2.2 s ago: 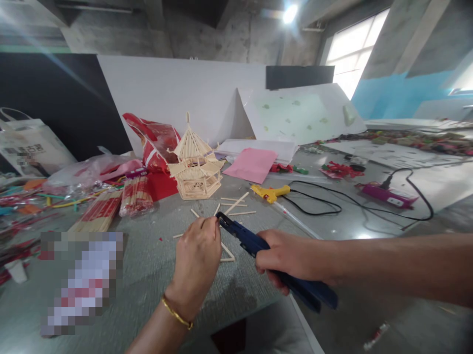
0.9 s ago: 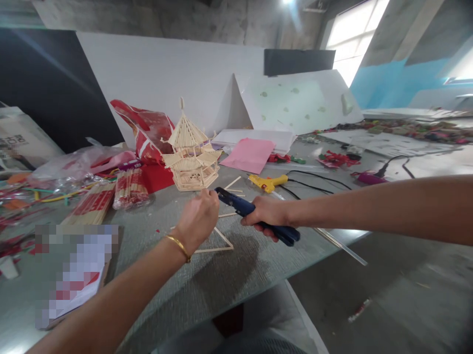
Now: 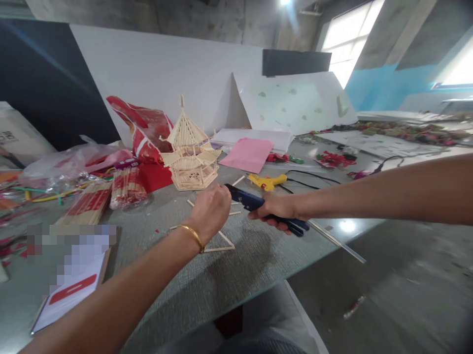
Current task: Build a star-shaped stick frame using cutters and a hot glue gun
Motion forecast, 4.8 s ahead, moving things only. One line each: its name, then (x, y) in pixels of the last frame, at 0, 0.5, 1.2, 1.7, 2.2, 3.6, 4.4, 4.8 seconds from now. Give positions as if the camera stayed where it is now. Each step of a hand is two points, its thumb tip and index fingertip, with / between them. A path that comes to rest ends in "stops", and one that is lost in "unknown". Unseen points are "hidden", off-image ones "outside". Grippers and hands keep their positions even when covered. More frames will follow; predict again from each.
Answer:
blue-handled cutters: (262, 207) (259, 212) (262, 190) (264, 194) (264, 199) (250, 163) stops
short wooden stick: (236, 183) (234, 186) (221, 201) (210, 215) (216, 220) hidden (211, 217) (211, 220)
short wooden stick: (230, 189) (230, 189) (230, 189) (230, 189) (230, 189) (230, 189) (214, 217) (214, 220)
left hand: (219, 199)/(221, 201) (218, 200)/(220, 203) (191, 188)/(187, 200) (215, 216)/(211, 225) (229, 221)/(226, 231) unknown
right hand: (248, 219)/(265, 219) (244, 224)/(264, 223) (252, 192)/(255, 202) (260, 199)/(251, 204) (262, 206)/(248, 205) (236, 178)/(236, 179) (209, 216)/(212, 219) (210, 222)/(213, 223)

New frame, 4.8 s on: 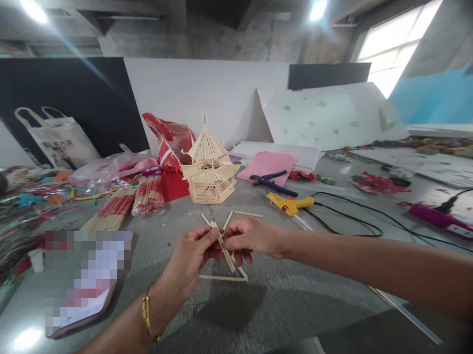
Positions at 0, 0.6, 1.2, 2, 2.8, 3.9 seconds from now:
short wooden stick: (223, 246) (231, 249) (206, 235) (223, 236) (231, 242) (214, 224)
short wooden stick: (226, 248) (234, 251) (250, 210) (258, 209) stops
short wooden stick: (248, 214) (248, 214) (248, 214) (249, 214) (235, 246) (254, 224)
left hand: (226, 229)/(228, 236) (231, 231)/(235, 238) (204, 223)/(205, 222) (225, 222)/(225, 226) (234, 227)/(233, 234) (217, 216)/(216, 216)
right hand: (221, 247)/(225, 249) (229, 249)/(231, 251) (251, 214)/(251, 217) (248, 217)/(249, 221) (232, 245)/(234, 247) (267, 226)/(265, 230)

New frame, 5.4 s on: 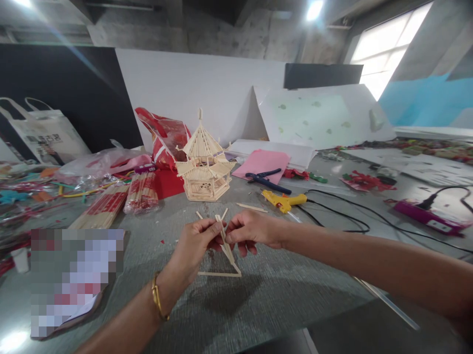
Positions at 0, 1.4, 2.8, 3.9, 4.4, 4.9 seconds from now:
yellow hot glue gun: (284, 201) (280, 202) (270, 209) (274, 212) (271, 203) (254, 198)
short wooden stick: (225, 240) (207, 224) (222, 240) (203, 228) (209, 235) (206, 238)
short wooden stick: (228, 244) (256, 210) hidden hidden hidden hidden
left hand: (228, 222)/(230, 231) (209, 212)/(206, 213) (226, 227)/(228, 233) (208, 216)/(208, 220) (217, 220)/(215, 231) (212, 222)/(212, 233)
right hand: (226, 243)/(229, 245) (297, 206)/(279, 197) (268, 230)/(272, 223) (270, 230)/(274, 224) (263, 219)/(269, 214) (254, 215)/(258, 213)

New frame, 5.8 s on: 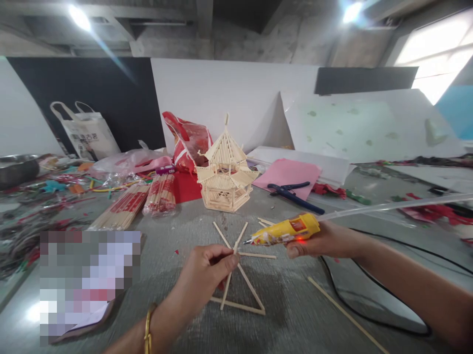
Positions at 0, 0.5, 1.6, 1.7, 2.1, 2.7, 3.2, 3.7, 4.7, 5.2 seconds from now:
yellow hot glue gun: (287, 231) (286, 230) (287, 233) (288, 233) (289, 232) (288, 246) (291, 238) (292, 224) stops
short wooden stick: (228, 278) (229, 277) (229, 278) (230, 278) (230, 274) (214, 235) (225, 253) (235, 275) (234, 245) (242, 256)
left hand: (241, 256)/(238, 269) (243, 259)/(240, 270) (243, 264)/(241, 270) (243, 263)/(241, 268) (241, 261)/(240, 264) (216, 229)/(212, 232) (228, 238)/(222, 247) (241, 260)/(237, 264) (238, 252)/(241, 254) (240, 259)/(247, 257)
right hand: (286, 254)/(282, 248) (287, 256)/(282, 250) (288, 259)/(278, 250) (290, 258)/(279, 250) (290, 258)/(279, 249) (293, 280)/(291, 267) (291, 267)/(290, 259) (294, 253)/(284, 244) (290, 247)/(268, 232) (291, 247)/(271, 235)

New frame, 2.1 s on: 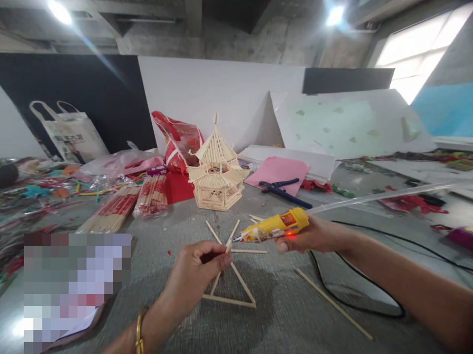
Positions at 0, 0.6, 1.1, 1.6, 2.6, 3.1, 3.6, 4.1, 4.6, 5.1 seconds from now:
yellow hot glue gun: (276, 226) (274, 239) (277, 231) (278, 218) (275, 217) (276, 217) (277, 219) (278, 229) (274, 237) (259, 242)
short wooden stick: (220, 269) (204, 233) (215, 250) (225, 270) (224, 242) (232, 251) (237, 267) (241, 276) (233, 256) (226, 238)
left hand: (231, 257)/(231, 260) (205, 226)/(202, 230) (218, 235)/(212, 244) (230, 256)/(227, 260) (228, 248)/(231, 250) (230, 254)/(237, 253) (229, 261)/(237, 259) (235, 272)/(238, 269) (231, 251)/(232, 252) (224, 242)/(227, 244)
right hand: (276, 250)/(267, 243) (278, 270)/(277, 259) (276, 259)/(277, 251) (280, 245)/(272, 237) (276, 240)/(256, 227) (277, 240)/(260, 230) (278, 243)/(262, 233) (278, 255)/(284, 247) (275, 261)/(284, 252) (259, 264)/(274, 256)

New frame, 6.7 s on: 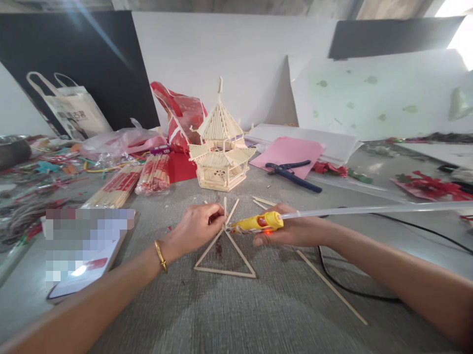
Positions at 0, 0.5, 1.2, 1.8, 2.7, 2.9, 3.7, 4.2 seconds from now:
yellow hot glue gun: (259, 222) (259, 223) (258, 224) (259, 224) (261, 230) (261, 230) (265, 232) (267, 234)
right hand: (253, 243)/(274, 240) (254, 241)/(276, 237) (253, 244)/(274, 240) (254, 246)/(277, 241) (257, 251)/(282, 247) (255, 250)/(280, 248) (260, 255)/(284, 253) (262, 259)/(287, 255)

